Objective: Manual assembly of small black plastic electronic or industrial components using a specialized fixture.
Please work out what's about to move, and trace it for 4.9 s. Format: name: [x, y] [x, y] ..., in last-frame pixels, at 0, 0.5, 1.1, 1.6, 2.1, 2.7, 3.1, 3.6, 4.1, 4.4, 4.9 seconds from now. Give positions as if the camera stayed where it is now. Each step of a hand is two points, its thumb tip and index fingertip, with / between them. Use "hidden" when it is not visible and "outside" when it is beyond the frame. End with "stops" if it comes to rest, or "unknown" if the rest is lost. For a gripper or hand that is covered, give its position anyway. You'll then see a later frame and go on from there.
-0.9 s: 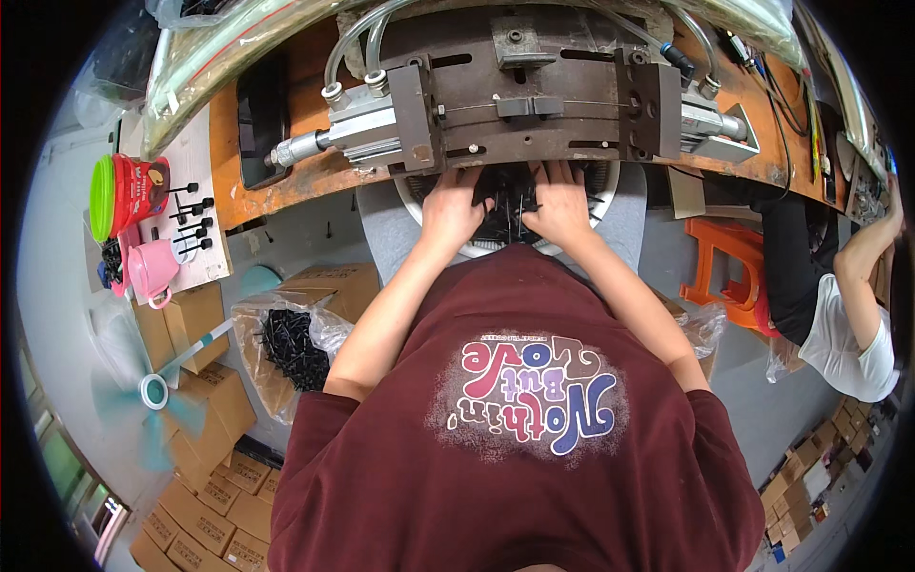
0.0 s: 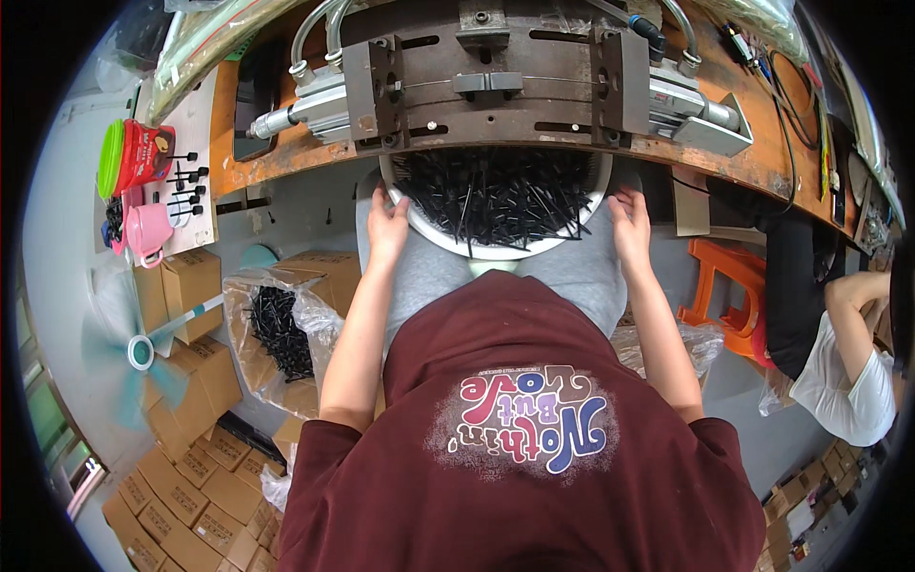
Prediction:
left hand: [404, 199]/[379, 181] [399, 195]/[377, 166] [404, 195]/[383, 165] [405, 192]/[383, 160] [401, 209]/[378, 181] [433, 242]/[426, 212] [452, 246]/[448, 218] [476, 247]/[474, 218] [472, 263]/[465, 237] [484, 257]/[481, 236] [477, 227]/[454, 145]
right hand: [609, 200]/[620, 188] [580, 229]/[582, 234] [558, 282]/[574, 235] [539, 234]/[546, 189] [552, 249]/[569, 202] outside outside outside unknown

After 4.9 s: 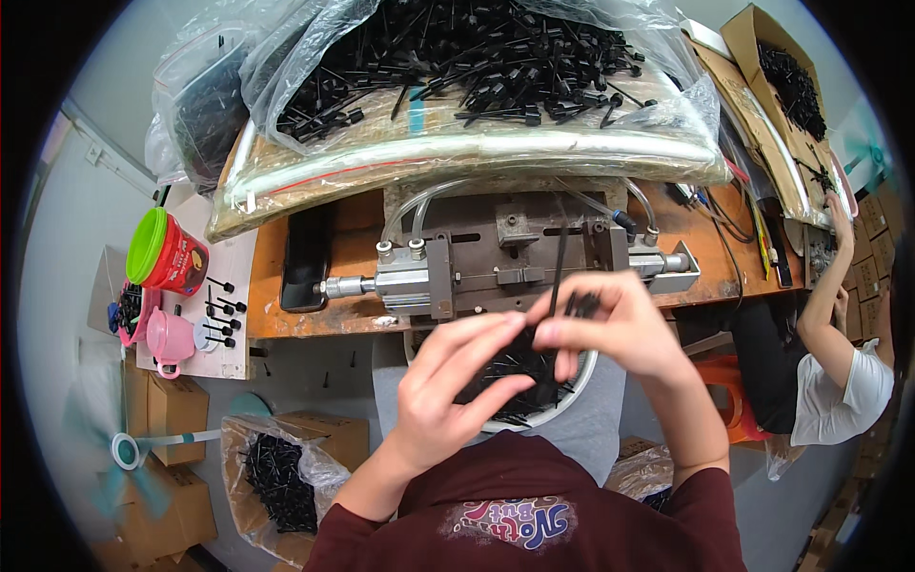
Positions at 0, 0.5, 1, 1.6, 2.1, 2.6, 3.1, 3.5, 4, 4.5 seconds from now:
black plastic stem with cap: [555, 286] [527, 298] [534, 267] [524, 264] [521, 264] [521, 262] hidden hidden hidden hidden
black plastic stem with cap: hidden hidden [589, 334] [581, 353] [572, 322] [571, 321] [544, 307] [521, 265] [522, 263] hidden
black plastic stem with cap: [576, 309] [577, 339] [620, 319] [609, 340] [600, 328] [598, 325] [608, 312] [632, 309] [568, 285] [520, 264]
left hand: [523, 383]/[515, 326] [529, 373]/[534, 342] [533, 336]/[530, 320] [527, 335]/[525, 319] [520, 336]/[523, 315] [517, 338]/[520, 313] [538, 373]/[551, 341] [523, 337]/[525, 314] [521, 337]/[523, 317] [510, 428]/[514, 414]
right hand: [539, 328]/[537, 328] [554, 355]/[544, 338] [600, 327]/[594, 301] [578, 337]/[581, 342] [550, 329]/[568, 333] [553, 319]/[568, 327] [575, 305]/[574, 293] [665, 325]/[618, 286] [561, 341]/[570, 315] [528, 333]/[530, 318]

